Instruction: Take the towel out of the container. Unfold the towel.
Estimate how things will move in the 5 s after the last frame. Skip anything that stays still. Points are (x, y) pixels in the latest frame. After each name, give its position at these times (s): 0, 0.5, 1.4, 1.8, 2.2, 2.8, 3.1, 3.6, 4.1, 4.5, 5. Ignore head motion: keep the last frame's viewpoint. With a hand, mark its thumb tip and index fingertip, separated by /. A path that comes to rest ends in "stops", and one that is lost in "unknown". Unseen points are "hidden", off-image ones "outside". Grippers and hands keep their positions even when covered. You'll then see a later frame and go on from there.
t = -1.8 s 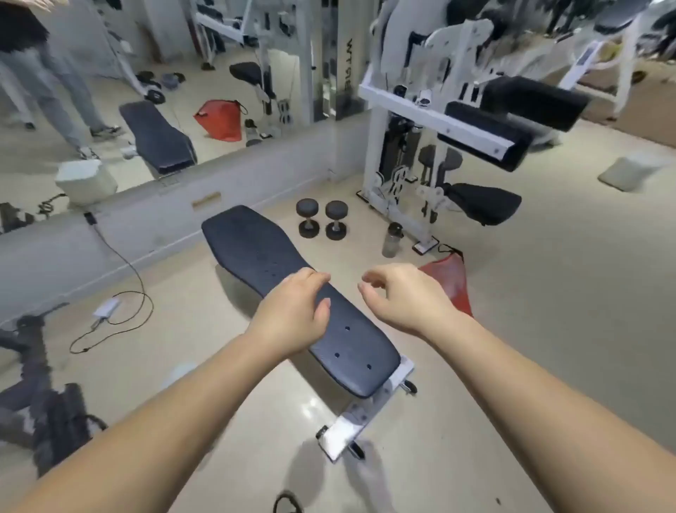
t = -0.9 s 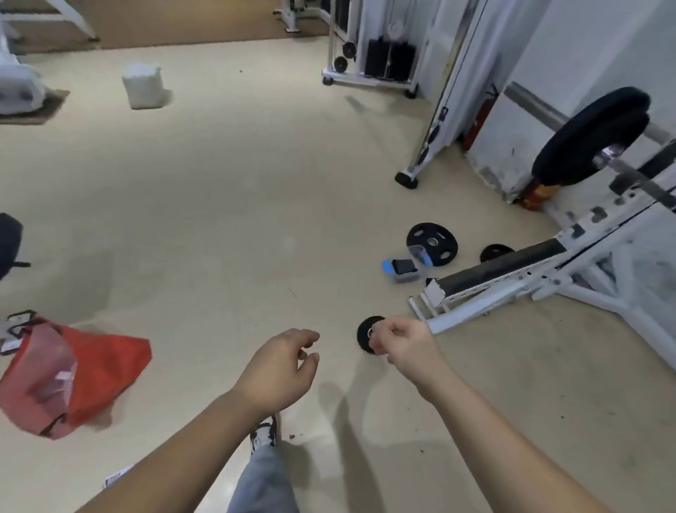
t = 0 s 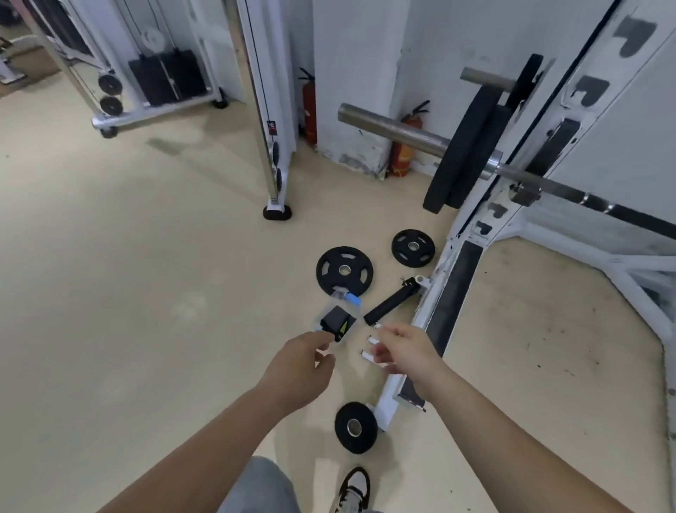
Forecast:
gray towel with black and green trim: (337, 322) (337, 322) (341, 319) (345, 327) (358, 304) (410, 363) outside hidden hidden hidden hidden
left hand: (329, 355)/(334, 337) (331, 267)/(338, 264) (340, 313)/(338, 304) (348, 324)/(342, 322) (356, 307)/(356, 308) (423, 339)/(446, 345) outside unknown
right hand: (384, 334)/(375, 338) (374, 262)/(369, 265) (353, 319)/(350, 325) (354, 327)/(351, 328) (369, 314)/(363, 316) (467, 367)/(441, 357) outside unknown

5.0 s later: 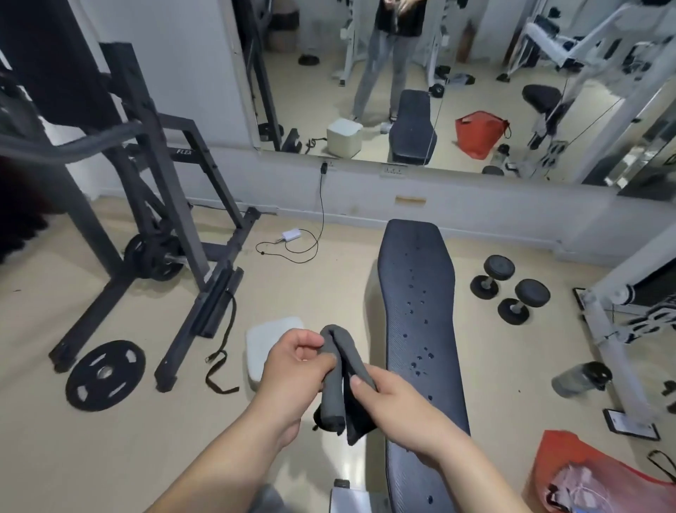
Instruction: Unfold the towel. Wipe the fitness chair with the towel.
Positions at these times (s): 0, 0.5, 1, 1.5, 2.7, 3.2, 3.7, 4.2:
gray towel with black and green trim: (342, 385) (326, 249) (416, 235) (450, 214) (437, 239) (415, 245) (427, 233) (398, 239)
left hand: (332, 362)/(327, 344) (317, 238)/(329, 229) (409, 234)/(414, 228) (423, 195)/(425, 194) (397, 228)/(398, 231) (390, 238)/(390, 241) (388, 236)/(400, 234) (391, 237)/(393, 221)
right hand: (350, 373)/(332, 385) (338, 233)/(327, 240) (413, 219)/(412, 230) (464, 206)/(456, 212) (429, 237)/(439, 238) (405, 247)/(414, 248) (418, 234)/(428, 232) (389, 246)/(397, 239)

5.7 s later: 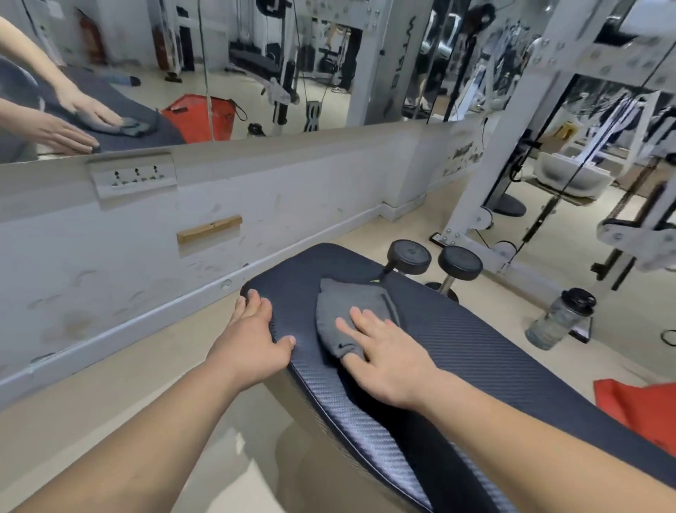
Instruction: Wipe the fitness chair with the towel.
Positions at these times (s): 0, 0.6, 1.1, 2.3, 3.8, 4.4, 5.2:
gray towel with black and green trim: (355, 314) (433, 336) (393, 404) (400, 373) (452, 382) (561, 406) (512, 379)
left hand: (292, 333)/(267, 294) (346, 426)/(334, 356) (348, 439)/(338, 364) (353, 421)/(326, 389) (472, 424)/(477, 369) (561, 442)/(594, 406) (523, 418)/(520, 371)
right hand: (346, 347)/(339, 314) (425, 361)/(419, 330) (390, 466)/(370, 400) (392, 425)/(379, 370) (636, 434)/(625, 455) (675, 459)/(633, 434) (664, 464)/(619, 438)

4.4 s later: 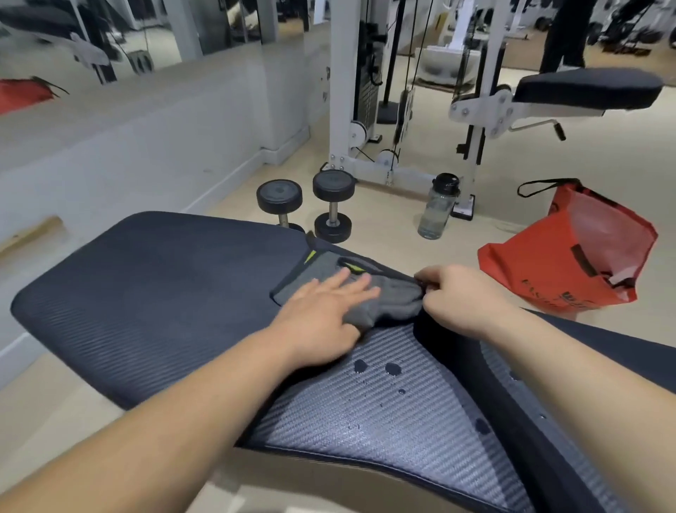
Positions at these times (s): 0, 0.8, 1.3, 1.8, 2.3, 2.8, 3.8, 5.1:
gray towel with black and green trim: (349, 290) (306, 283) (313, 338) (343, 363) (358, 325) (369, 281) (339, 339) (434, 348)
left hand: (349, 321)/(379, 278) (316, 314)/(318, 273) (351, 360)/(328, 336) (359, 398)/(354, 338) (373, 349)/(371, 306) (375, 301)/(372, 275) (364, 370)/(347, 324) (451, 379)/(440, 334)
right hand: (436, 296)/(417, 288) (436, 303)/(414, 296) (421, 301)/(417, 299) (421, 294)/(411, 296) (457, 299)/(449, 299) (484, 298)/(491, 308) (449, 308)/(444, 312) (614, 356)/(569, 330)

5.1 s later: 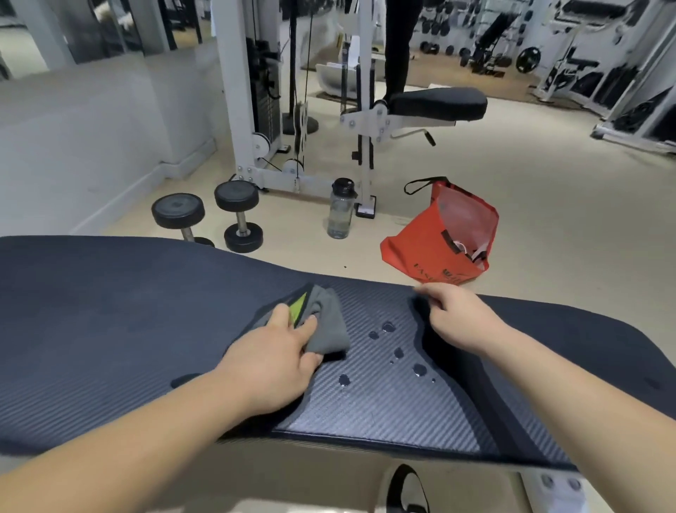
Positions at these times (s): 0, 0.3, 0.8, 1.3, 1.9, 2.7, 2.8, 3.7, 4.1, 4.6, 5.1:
gray towel with black and green trim: (306, 323) (329, 293) (385, 308) (338, 303) (338, 362) (340, 305) (352, 297) (389, 338) (395, 356) (433, 353) (415, 336)
left hand: (318, 344)/(314, 310) (348, 309)/(338, 288) (394, 328)/(390, 299) (340, 321)/(339, 296) (349, 396)/(350, 350) (240, 329)/(270, 317) (243, 323)/(271, 310) (327, 334)/(355, 316) (333, 337)/(358, 321) (401, 388)/(424, 328) (460, 361)/(463, 330)
right hand: (439, 305)/(414, 292) (440, 302)/(411, 290) (444, 311)/(419, 293) (433, 305)/(417, 302) (378, 324)/(357, 316) (327, 332)/(321, 292) (333, 321)/(329, 290) (390, 366)/(382, 316) (394, 395)/(378, 343) (428, 396)/(407, 355) (545, 341)/(524, 331)

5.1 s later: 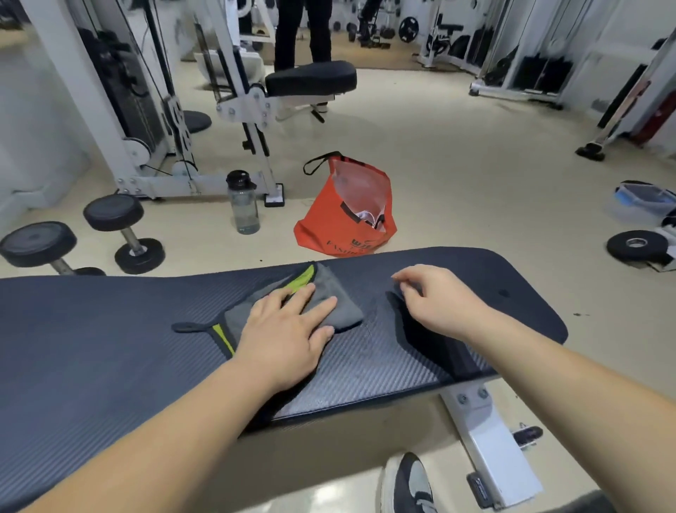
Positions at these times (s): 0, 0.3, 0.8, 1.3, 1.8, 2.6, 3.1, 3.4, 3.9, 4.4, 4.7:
gray towel with black and green trim: (290, 312) (331, 322) (312, 296) (361, 308) (407, 304) (442, 310) (442, 299) (493, 320) (460, 258) (450, 265) (499, 314)
left hand: (334, 323)/(337, 293) (353, 333)/(360, 301) (346, 292)/(337, 268) (391, 303)/(386, 274) (432, 290)/(433, 267) (462, 308)/(466, 292) (461, 295)/(461, 276) (504, 323)/(521, 312) (477, 252)/(481, 242) (476, 265)/(474, 252) (542, 326)/(536, 320)
right hand: (405, 283)/(392, 278) (424, 261)/(413, 263) (423, 254)/(436, 278) (449, 264)/(437, 257) (524, 273)/(510, 283) (534, 286)/(523, 284) (546, 280)/(530, 298) (580, 268)/(524, 284) (576, 272)/(534, 280) (571, 270)/(520, 291) (542, 277)/(532, 291)

